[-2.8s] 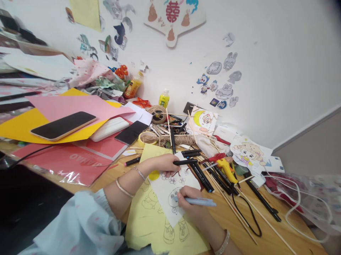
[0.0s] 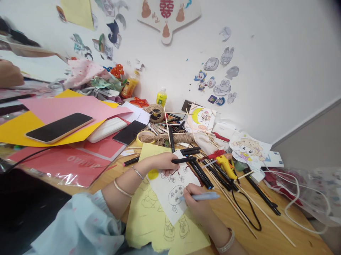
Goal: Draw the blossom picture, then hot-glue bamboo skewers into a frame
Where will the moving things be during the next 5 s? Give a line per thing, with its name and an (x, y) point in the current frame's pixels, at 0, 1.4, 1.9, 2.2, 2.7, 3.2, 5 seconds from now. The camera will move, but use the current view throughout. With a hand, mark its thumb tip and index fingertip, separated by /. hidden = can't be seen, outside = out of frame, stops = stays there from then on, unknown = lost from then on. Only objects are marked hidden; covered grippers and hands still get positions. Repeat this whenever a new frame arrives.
light blue pen: (202, 197) (206, 193) (205, 192) (206, 192) (205, 190) (214, 195) (179, 194)
black marker: (184, 160) (184, 160) (184, 160) (184, 160) (184, 160) (183, 167) (172, 176)
right hand: (185, 190)/(192, 200) (188, 186)/(196, 196) (189, 185)/(197, 194) (189, 186)/(196, 196) (187, 183)/(193, 194) (198, 179)/(197, 187) (179, 183)/(173, 176)

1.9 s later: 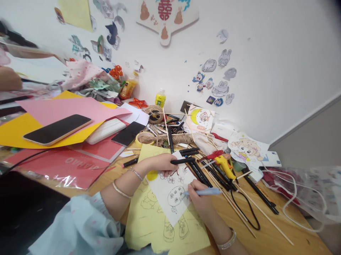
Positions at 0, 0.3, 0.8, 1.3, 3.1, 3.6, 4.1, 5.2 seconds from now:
light blue pen: (205, 192) (205, 192) (204, 190) (213, 195) (179, 195) (179, 195) (180, 197) (211, 180)
black marker: (183, 161) (183, 161) (183, 161) (182, 168) (171, 177) (171, 177) (171, 177) (184, 177)
long bundle of jute twine: (162, 138) (162, 138) (162, 138) (162, 138) hidden outside hidden (18, 13)
right hand: (189, 185)/(196, 195) (188, 187)/(195, 196) (186, 183)/(192, 194) (197, 180)/(196, 188) (178, 183)/(172, 177) (180, 184)/(172, 178) (181, 186)/(172, 179) (194, 176)/(192, 181)

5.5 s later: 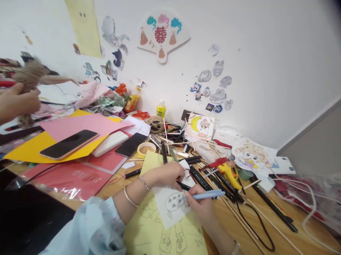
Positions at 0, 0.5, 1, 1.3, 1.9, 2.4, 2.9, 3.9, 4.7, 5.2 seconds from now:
light blue pen: (206, 196) (199, 190) (196, 192) (196, 192) (196, 192) (197, 192) (200, 191) (201, 189) (198, 190) (199, 186)
black marker: (184, 186) (184, 180) (187, 180) (187, 180) (187, 180) (187, 180) (187, 180) (188, 181) (184, 182) (184, 182)
bamboo skewer frame: hidden hidden (168, 137) (168, 137) (168, 137) (168, 137) (168, 137) (168, 137) (158, 136) (179, 114)
left hand: (181, 191)/(179, 184) (186, 187)/(182, 177) (187, 185)/(183, 176) (188, 184)/(183, 176) (187, 184)/(183, 176) (186, 184)/(183, 176) (187, 184)/(183, 176) (187, 184)/(183, 176) (163, 148)/(162, 150) (176, 136)/(180, 135)
right hand: (186, 192)/(191, 202) (181, 188)/(188, 200) (179, 190)/(184, 202) (178, 190)/(184, 202) (179, 190)/(185, 202) (181, 188)/(186, 201) (184, 187)/(189, 199) (185, 186)/(191, 197) (183, 184)/(188, 196) (185, 180)/(189, 191)

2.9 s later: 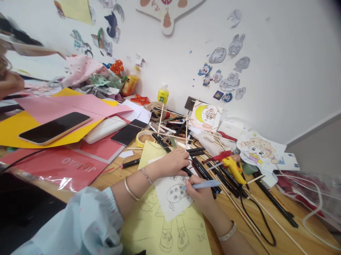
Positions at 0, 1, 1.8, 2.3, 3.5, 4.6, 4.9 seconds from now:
light blue pen: (204, 185) (205, 183) (202, 184) (203, 179) (215, 185) (198, 182) (198, 181)
black marker: (189, 172) (190, 173) (199, 179) stops
bamboo skewer frame: (173, 126) (173, 126) (161, 124) (196, 93) (219, 161) (216, 157) (216, 157)
left hand: (189, 177)/(185, 168) (189, 177)/(185, 168) (164, 137)/(163, 140) (182, 124)/(186, 124) (196, 172)/(192, 163) (153, 83)/(151, 81) (146, 46)/(143, 45)
right hand: (186, 180)/(191, 193) (187, 179)/(193, 191) (185, 177)/(190, 189) (188, 172)/(192, 183) (209, 167)/(204, 163) (196, 170)/(192, 168) (196, 170)/(192, 169)

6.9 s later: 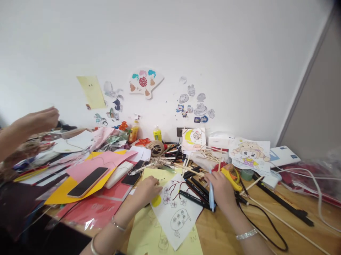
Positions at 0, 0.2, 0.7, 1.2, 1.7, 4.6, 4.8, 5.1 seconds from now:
light blue pen: (212, 196) (215, 189) (202, 200) (202, 199) (203, 198) (212, 204) stops
white paper with blossom drawing: (176, 210) (176, 211) (176, 206) (163, 189) (165, 195) (177, 206) stops
bamboo skewer frame: (203, 164) (213, 166) (215, 170) stops
left hand: (159, 186)/(159, 185) (159, 192)/(159, 192) (167, 184)/(164, 185) (154, 174)/(152, 175) (196, 231)/(187, 210) unknown
right hand: (208, 177)/(205, 178) (210, 179)/(209, 178) (203, 190)/(199, 189) (205, 188)/(199, 187) (196, 187)/(192, 183) (195, 199)/(202, 211) stops

